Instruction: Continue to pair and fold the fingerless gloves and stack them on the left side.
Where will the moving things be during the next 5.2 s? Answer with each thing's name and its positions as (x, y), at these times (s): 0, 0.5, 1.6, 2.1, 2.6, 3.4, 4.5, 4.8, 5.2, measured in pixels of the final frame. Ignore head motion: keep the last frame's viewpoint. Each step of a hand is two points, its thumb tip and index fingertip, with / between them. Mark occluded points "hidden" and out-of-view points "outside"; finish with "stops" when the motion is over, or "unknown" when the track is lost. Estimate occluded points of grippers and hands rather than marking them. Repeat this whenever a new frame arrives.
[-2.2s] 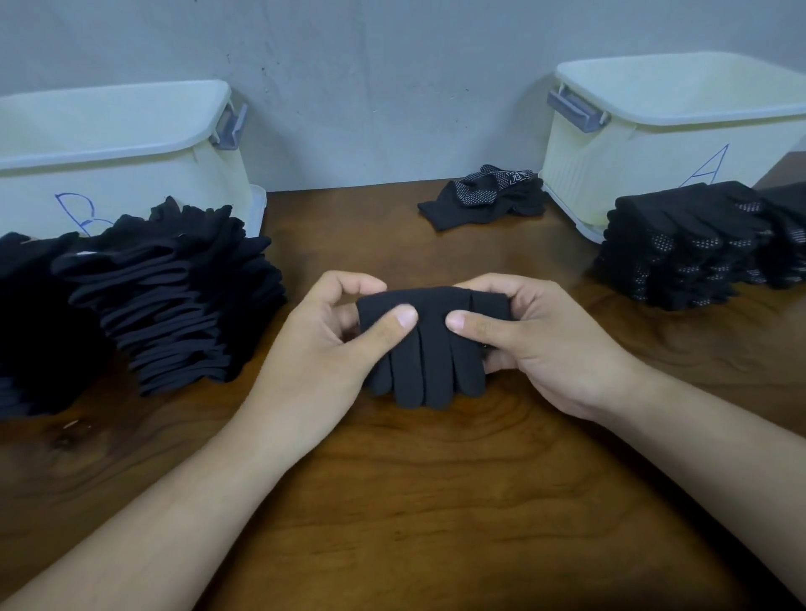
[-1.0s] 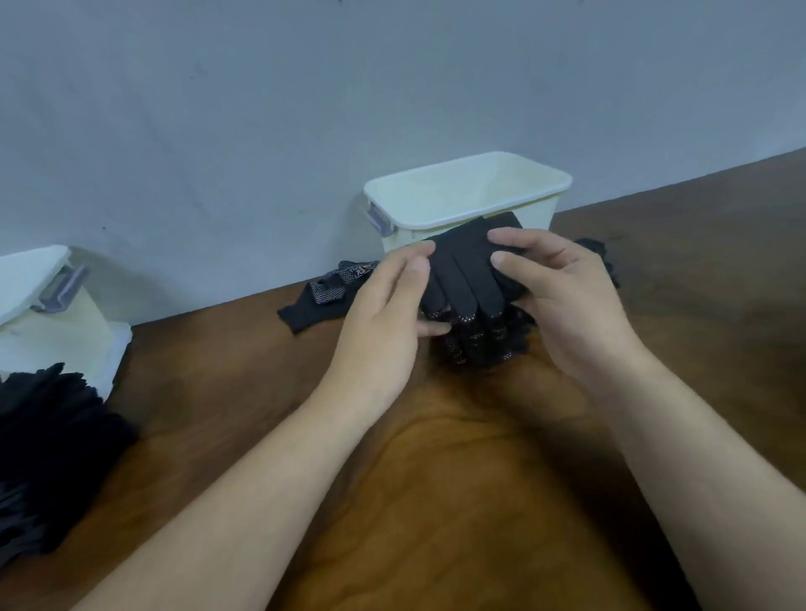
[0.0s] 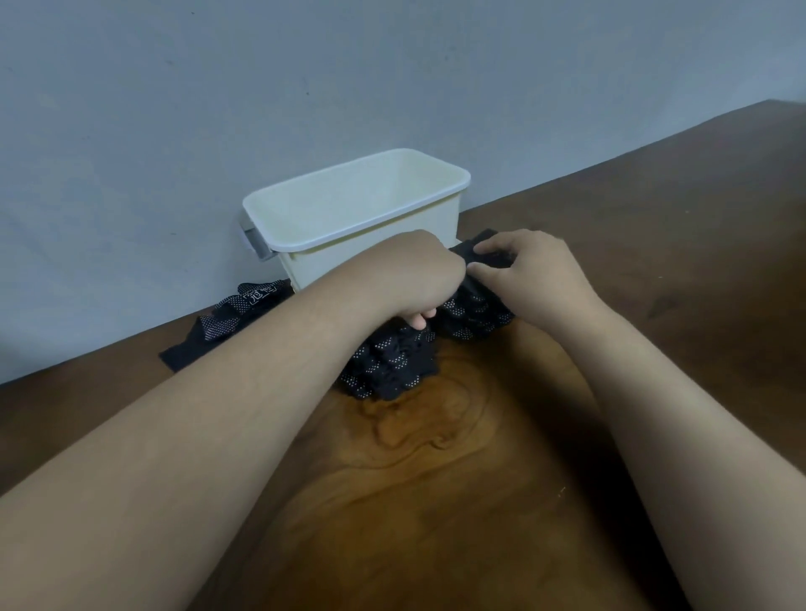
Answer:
black dotted glove: (215, 328) (215, 328) (215, 328) (172, 410) (157, 438) (153, 441) (124, 470) (103, 482) (74, 511)
left hand: (446, 262)/(445, 284) (361, 281)/(383, 289) (106, 459)/(117, 414) (108, 447)/(117, 449) (13, 445)/(30, 438) (100, 467)/(135, 442) (116, 473)/(136, 421) (133, 471)/(161, 416) (160, 481)/(177, 421)
right hand: (473, 263)/(476, 247) (423, 285)/(411, 279) (147, 446)/(151, 422) (152, 391)/(137, 393) (207, 365)/(177, 357) (156, 410)/(155, 400) (173, 402)/(194, 399) (180, 403)/(202, 395) (230, 364)/(219, 353)

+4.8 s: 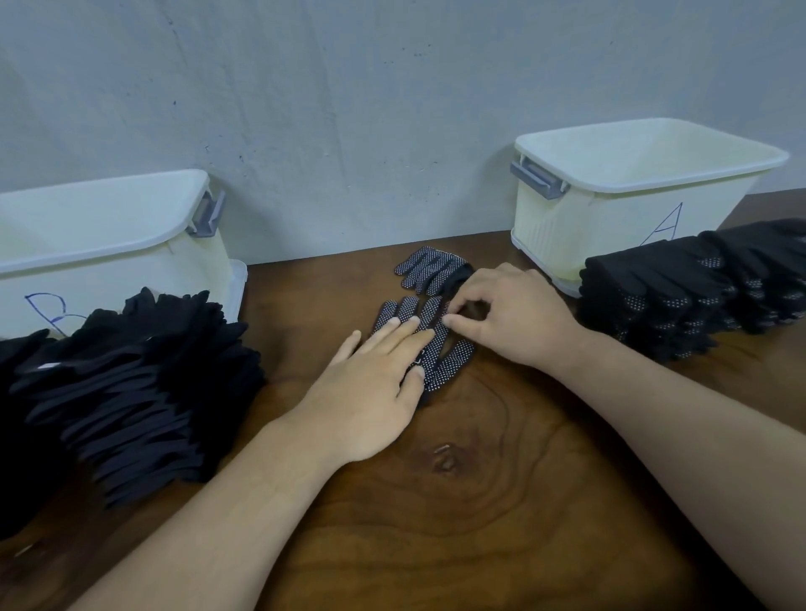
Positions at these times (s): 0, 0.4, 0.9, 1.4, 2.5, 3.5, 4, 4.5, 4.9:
black dotted glove: (422, 355) (423, 369) (417, 420) stops
black dotted glove: (445, 272) (445, 272) (439, 285) (462, 297) (389, 278) (389, 271) (388, 331) (405, 410) (405, 397)
left hand: (419, 357)/(433, 319) (449, 371)/(448, 327) (460, 377)/(436, 323) (469, 394)/(437, 328) (358, 202)/(370, 233) (326, 279)/(334, 309) (333, 306)/(338, 329) (355, 401)/(354, 397) (387, 418)/(373, 350)
right hand: (444, 312)/(452, 312) (473, 292)/(458, 280) (465, 269)/(468, 246) (481, 306)/(447, 263) (407, 191)/(394, 189) (410, 210)/(393, 215) (421, 292)/(407, 295) (447, 438)/(404, 413) (432, 419)/(403, 399)

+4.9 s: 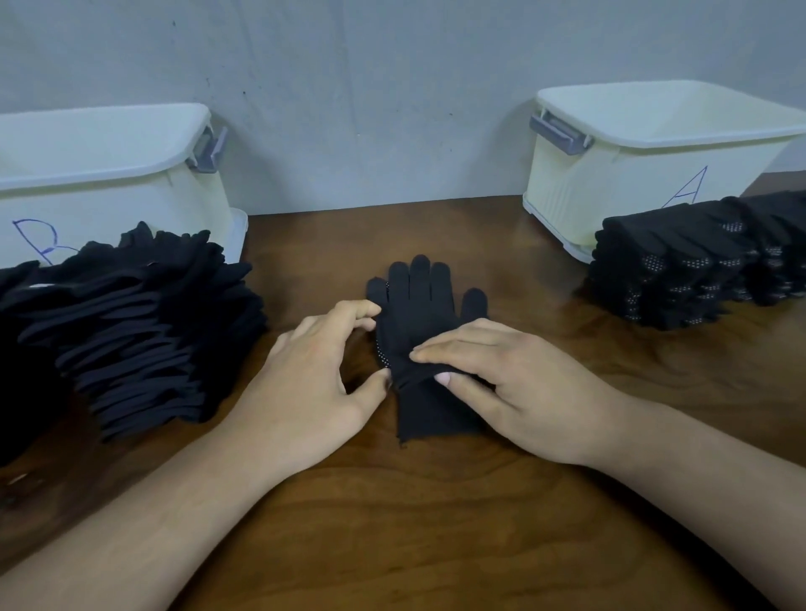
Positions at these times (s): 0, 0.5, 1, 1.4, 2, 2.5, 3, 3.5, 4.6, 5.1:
black dotted glove: (422, 333) (423, 338) (423, 342) (431, 344) (424, 345) (425, 347) (426, 343) (433, 353) stops
left hand: (393, 368)/(381, 299) (394, 362)/(389, 298) (395, 362)/(385, 307) (408, 338)/(432, 309) (429, 263)/(435, 244) (362, 340)/(379, 306) (379, 369)/(408, 356) (425, 390)/(402, 391) (392, 378)/(409, 380) (421, 349)/(425, 351)
right hand: (441, 369)/(410, 350) (452, 377)/(422, 367) (459, 396)/(428, 380) (445, 396)/(430, 385) (444, 400)/(430, 386) (442, 422)/(425, 391) (440, 380)/(424, 380) (478, 330)/(472, 316) (484, 355)/(466, 353) (458, 375)/(450, 344)

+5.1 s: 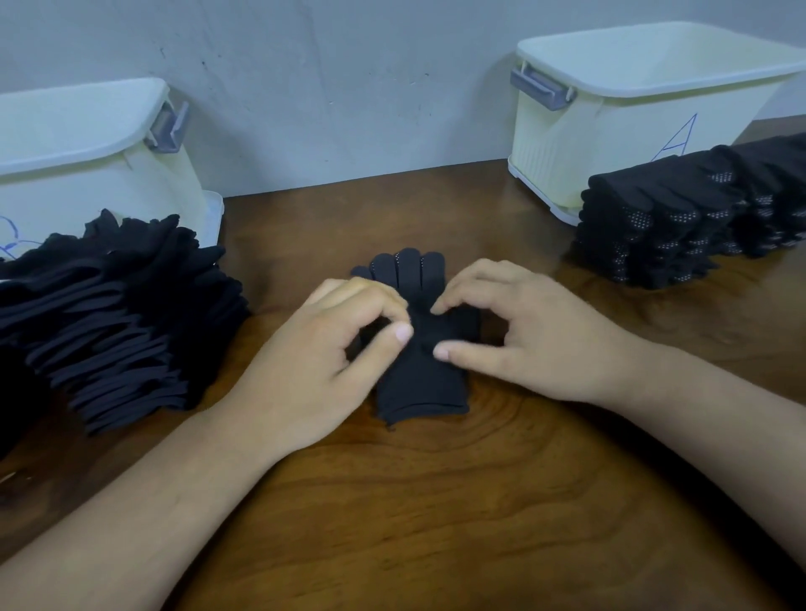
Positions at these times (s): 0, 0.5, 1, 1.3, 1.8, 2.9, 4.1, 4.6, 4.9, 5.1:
black dotted glove: (419, 350) (419, 350) (419, 350) (419, 350) (419, 350) (415, 349) (420, 325) (434, 327) (432, 335) (427, 342)
black dotted glove: (417, 333) (429, 332) (406, 331) (404, 329) (422, 335) (411, 337) (417, 314) (432, 313) (432, 324) (426, 332)
left hand: (402, 323)/(408, 325) (437, 299)/(446, 264) (398, 235)/(407, 224) (408, 238)/(414, 251) (417, 296)/(429, 293) (409, 360)/(402, 302) (404, 346)/(424, 324) (403, 322)/(385, 273) (405, 332)/(393, 289) (397, 338)/(415, 320)
right hand: (442, 347)/(435, 316) (439, 354)/(434, 272) (439, 347)/(432, 276) (439, 347)/(438, 269) (482, 300)/(465, 302) (446, 357)/(457, 340) (446, 339)/(425, 321) (451, 309)/(500, 341) (454, 318)/(494, 322) (456, 330)/(433, 323)

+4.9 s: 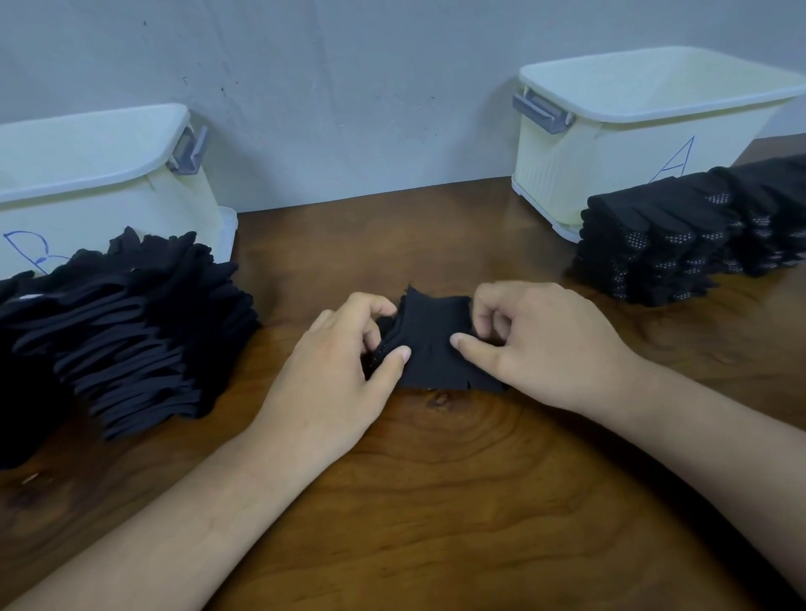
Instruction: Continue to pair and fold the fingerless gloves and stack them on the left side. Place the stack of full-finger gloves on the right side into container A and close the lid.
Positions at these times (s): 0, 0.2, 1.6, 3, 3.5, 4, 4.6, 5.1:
black dotted glove: (433, 350) (428, 357) (440, 326) (721, 192) (711, 197) stops
black dotted glove: (433, 339) (428, 347) (440, 313) (726, 178) (714, 186) stops
white container marked A: (650, 135) (650, 135) (650, 135) (650, 135) (661, 118) (612, 133) (400, 204) (410, 309)
white plastic lid: (548, 220) (548, 220) (548, 220) (548, 220) (548, 220) (531, 237) (424, 292) (424, 393)
left hand: (407, 346)/(396, 304) (399, 352)/(417, 335) (395, 310)/(420, 275) (669, 164)/(658, 185) (658, 115)/(641, 112) (596, 110)/(583, 126) (334, 204)/(358, 186) (257, 389)/(332, 350)
right hand: (455, 333)/(494, 338) (457, 345)/(435, 338) (474, 277)/(468, 240) (731, 173)/(726, 146) (739, 166)/(720, 148) (728, 173)/(712, 156) (616, 219)/(610, 170) (668, 285)/(610, 230)

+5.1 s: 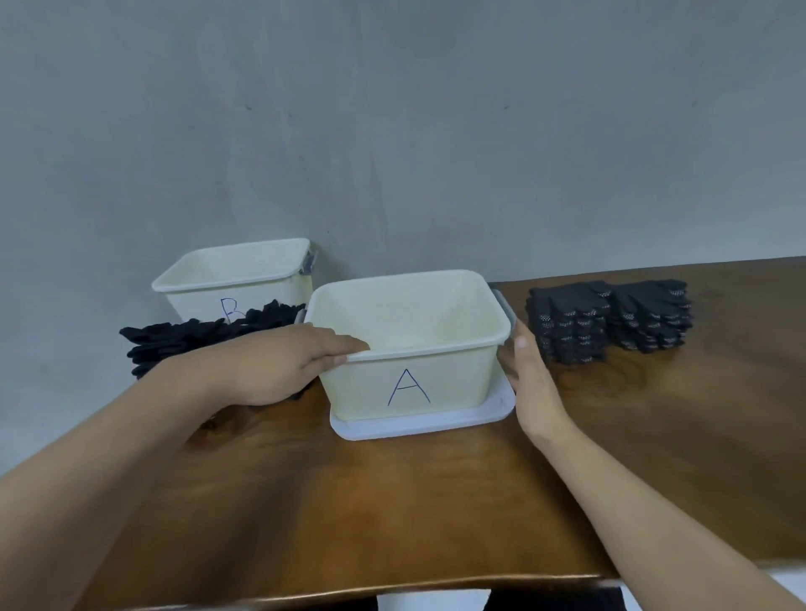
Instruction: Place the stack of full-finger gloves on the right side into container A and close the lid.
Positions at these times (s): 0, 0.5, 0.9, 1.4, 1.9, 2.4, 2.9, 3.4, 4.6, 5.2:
black dotted glove: (568, 304) (568, 304) (568, 304) (568, 304) (566, 308) (556, 260) (464, 219) (350, 271) (371, 368) (360, 355)
black dotted glove: (568, 299) (568, 299) (568, 299) (568, 299) (568, 303) (557, 255) (466, 219) (352, 271) (370, 364) (359, 350)
white plastic lid: (424, 417) (448, 466) stops
stack of folded black gloves: (568, 324) (568, 324) (568, 324) (568, 324) (564, 320) (556, 264) (462, 219) (356, 269) (374, 378) (365, 364)
left hand: (340, 355)/(368, 349) (387, 329)/(403, 331) (516, 261)/(514, 281) (601, 273)/(576, 292) (591, 314)/(574, 331) (594, 252)/(579, 249) (501, 197)/(480, 176) (377, 239)/(355, 225) (342, 315)/(351, 279) (334, 311)/(348, 274)
right hand: (515, 336)/(507, 313) (553, 355)/(539, 334) (596, 338)/(595, 316) (566, 339)/(573, 310) (571, 341)/(574, 317) (603, 279)/(603, 253) (501, 161)/(499, 153) (363, 210)/(363, 222) (377, 322)/(371, 353) (380, 345)/(383, 335)

